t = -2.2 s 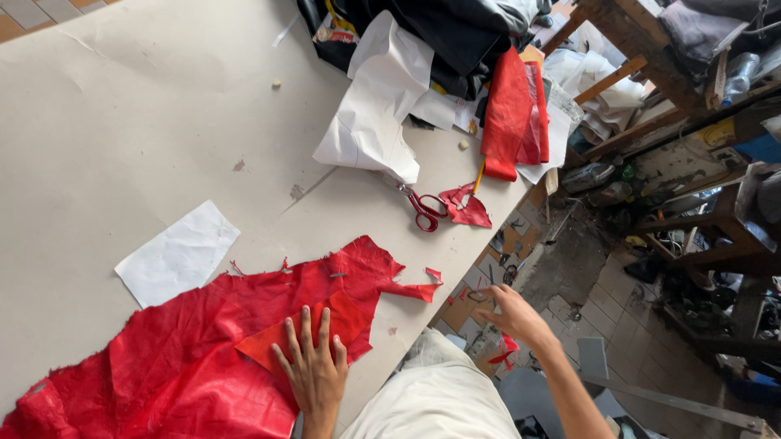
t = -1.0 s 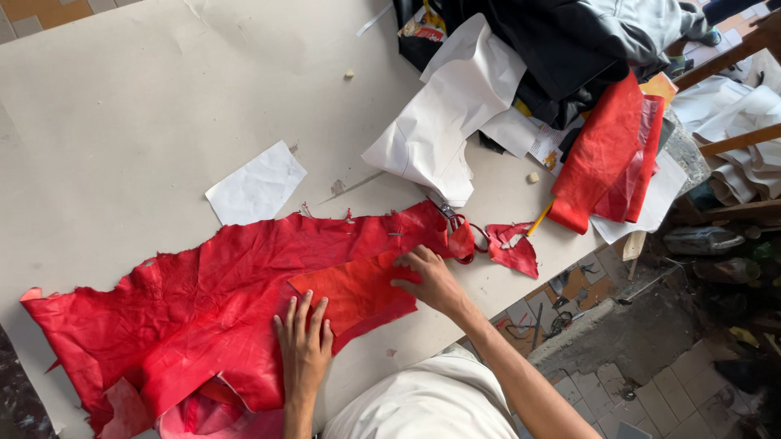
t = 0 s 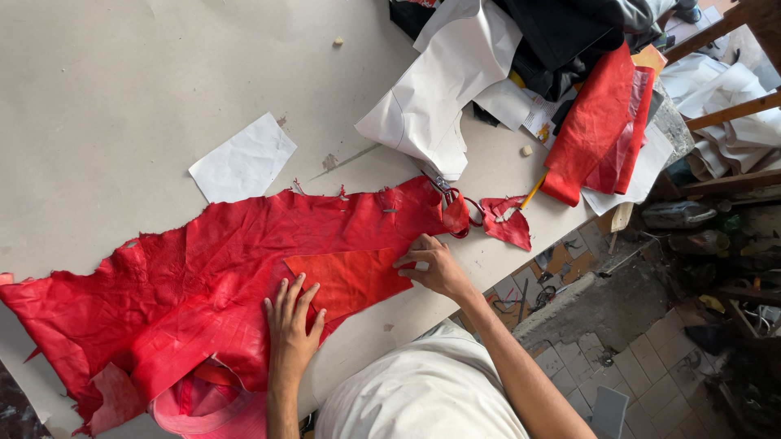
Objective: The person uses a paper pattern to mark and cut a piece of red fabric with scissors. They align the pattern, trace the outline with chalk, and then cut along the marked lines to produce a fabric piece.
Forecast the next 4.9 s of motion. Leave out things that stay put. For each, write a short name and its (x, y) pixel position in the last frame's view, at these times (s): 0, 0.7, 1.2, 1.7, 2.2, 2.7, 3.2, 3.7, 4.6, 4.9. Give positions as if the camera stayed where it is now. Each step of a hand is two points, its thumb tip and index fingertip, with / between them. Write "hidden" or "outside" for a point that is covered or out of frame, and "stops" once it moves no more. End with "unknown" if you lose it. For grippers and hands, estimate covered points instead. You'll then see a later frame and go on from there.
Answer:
orange-red pattern piece: (347, 279) (346, 281) (354, 277) (345, 262) (346, 280) (347, 280) (347, 280) (342, 280) stops
small piece of pale chalk: (526, 151) (526, 151) (526, 151) (526, 151) (526, 151) (526, 151) (526, 151) (526, 151) (509, 160) (517, 159)
left hand: (325, 312)/(316, 283) (325, 316)/(315, 288) (334, 299)/(330, 275) (332, 300)/(320, 276) (323, 321)/(325, 300) (324, 323)/(326, 302) (324, 321)/(328, 299) (361, 303)/(373, 276) (381, 293)/(399, 274) (380, 293)/(398, 279)
right hand: (403, 276)/(397, 265) (402, 277)/(396, 266) (397, 299)/(397, 289) (411, 286)/(388, 277) (427, 282)/(403, 277) (440, 287)/(405, 278) (439, 283)/(407, 277) (436, 288)/(405, 280) (506, 166)/(511, 149) (514, 161)/(518, 152)

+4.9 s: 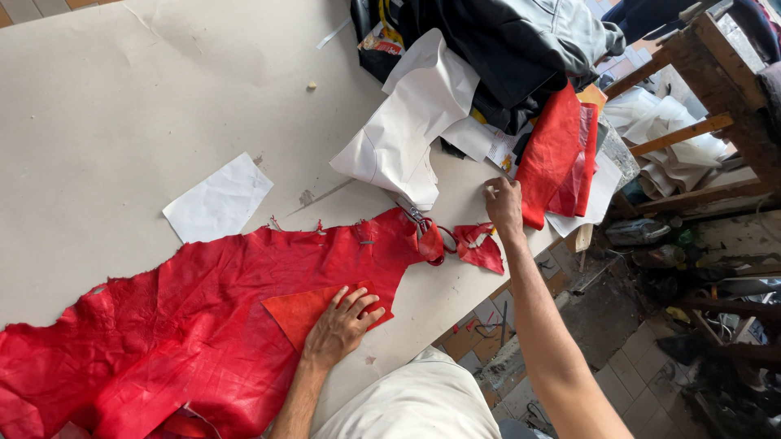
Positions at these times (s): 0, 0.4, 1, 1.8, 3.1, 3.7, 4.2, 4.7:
small piece of pale chalk: (489, 188) (423, 248) (374, 280) (381, 281) (379, 295) (384, 305) (379, 297) (384, 306)
right hand: (486, 190)/(490, 181) (426, 251)/(426, 241) (379, 282)/(377, 271) (385, 280)/(386, 271) (384, 297)/(385, 288) (387, 304)/(387, 297) (384, 300)/(385, 291) (389, 307)/(389, 301)

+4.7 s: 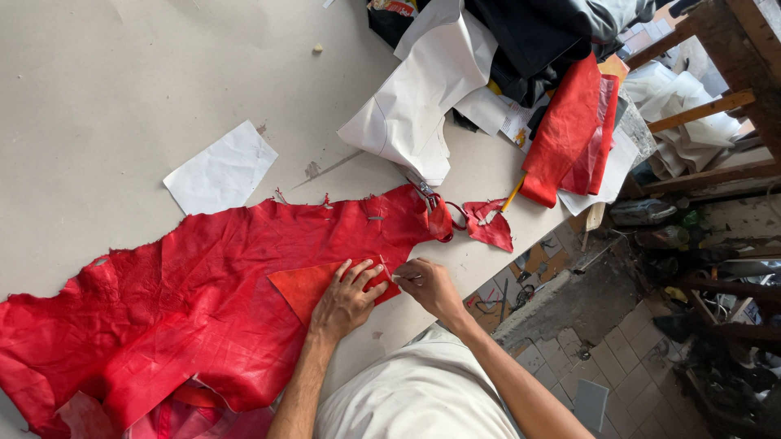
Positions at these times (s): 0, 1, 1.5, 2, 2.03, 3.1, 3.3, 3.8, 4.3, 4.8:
small piece of pale chalk: (395, 278) (380, 256) (382, 256) (366, 257) (365, 257) (290, 267) (269, 270) (261, 258) (286, 266) (245, 269)
left hand: (373, 299)/(384, 284) (374, 300)/(382, 284) (374, 299)/(381, 285) (375, 299)/(380, 284) (375, 299)/(380, 284) (367, 298)/(362, 302) (370, 295)/(374, 267) (368, 290)/(355, 302) (365, 290)/(359, 295) (375, 291)/(377, 263)
right hand: (397, 281)/(398, 275) (383, 261)/(379, 251) (386, 260)/(381, 251) (371, 261)/(366, 252) (370, 261)/(365, 252) (293, 270)/(287, 263) (274, 269)/(266, 264) (267, 262)/(259, 255) (294, 267)/(284, 260) (247, 268)/(243, 258)

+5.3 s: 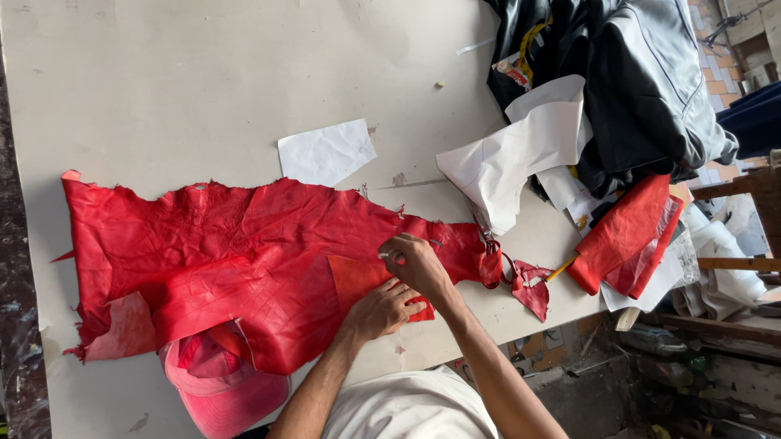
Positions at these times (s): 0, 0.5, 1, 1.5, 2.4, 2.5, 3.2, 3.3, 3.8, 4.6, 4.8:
small piece of pale chalk: (382, 255) (378, 263) (336, 251) (358, 246) (432, 265) (431, 269) (393, 265) (399, 265) (384, 259) (351, 241) (388, 241)
left hand: (409, 315)/(423, 305) (408, 315)/(414, 306) (409, 315)/(426, 295) (408, 311)/(421, 304) (423, 316)/(430, 303) (424, 316)/(431, 303) (425, 318)/(432, 306) (422, 319)/(429, 308) (422, 319)/(433, 309) (422, 313)/(427, 310) (422, 311)/(435, 303)
right hand: (386, 258)/(381, 248) (379, 267)/(377, 257) (336, 255)/(335, 245) (360, 249)/(356, 239) (432, 269)/(431, 258) (431, 273)/(429, 261) (400, 271)/(395, 261) (402, 271)/(397, 260) (385, 264)/(379, 255) (358, 245)/(357, 235) (386, 247)/(389, 234)

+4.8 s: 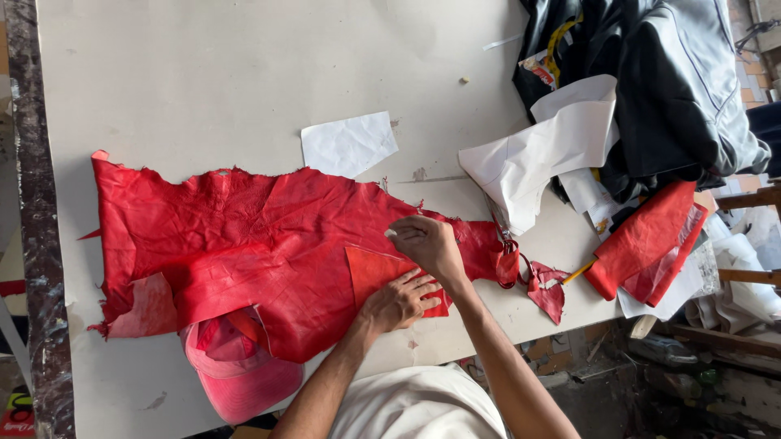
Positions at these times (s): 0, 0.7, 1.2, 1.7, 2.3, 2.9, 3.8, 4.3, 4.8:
small piece of pale chalk: (390, 233) (358, 269) (355, 258) (353, 247) (350, 228) (352, 230) (361, 278) (360, 262) (453, 264)
left hand: (422, 306)/(436, 299) (430, 295)/(444, 276) (432, 299)/(445, 274) (432, 299)/(444, 275) (433, 300)/(445, 278) (428, 298)/(416, 298) (431, 295)/(440, 268) (430, 294)/(433, 285) (428, 300)/(438, 290)
right hand: (389, 238)/(392, 226) (361, 270)/(364, 263) (361, 261)/(362, 255) (356, 251)/(360, 245) (351, 229)/(354, 224) (353, 232)/(353, 226) (366, 280)/(368, 275) (363, 264)/(367, 260) (446, 268)/(448, 259)

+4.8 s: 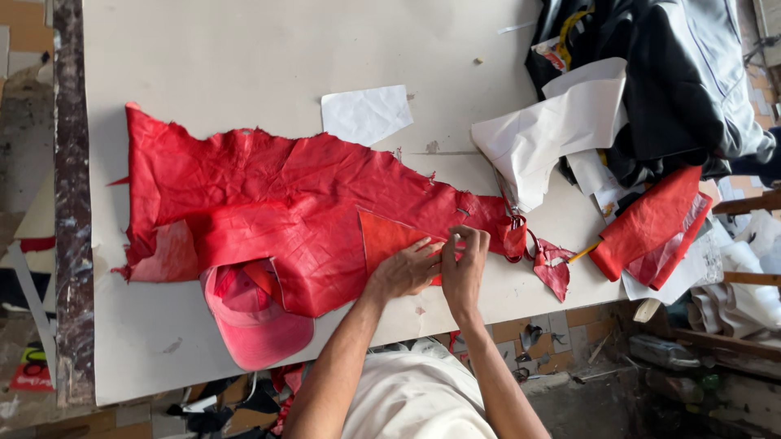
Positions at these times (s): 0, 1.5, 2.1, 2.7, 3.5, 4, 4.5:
large red leather hide: (303, 210) (295, 202) (294, 204) stops
small piece of pale chalk: (455, 237) (403, 261) (366, 247) (366, 254) (412, 320) (399, 296) (361, 281)
left hand: (430, 277)/(439, 268) (363, 239)/(368, 224) (364, 238)/(366, 225) (364, 240)/(367, 226) (360, 240)/(367, 224) (366, 268)/(373, 257) (367, 272)/(371, 258)
right hand: (448, 240)/(451, 232) (404, 261)/(409, 255) (367, 249)/(371, 245) (367, 256)/(370, 252) (412, 317)/(415, 317) (401, 303)/(399, 293) (366, 293)/(361, 284)

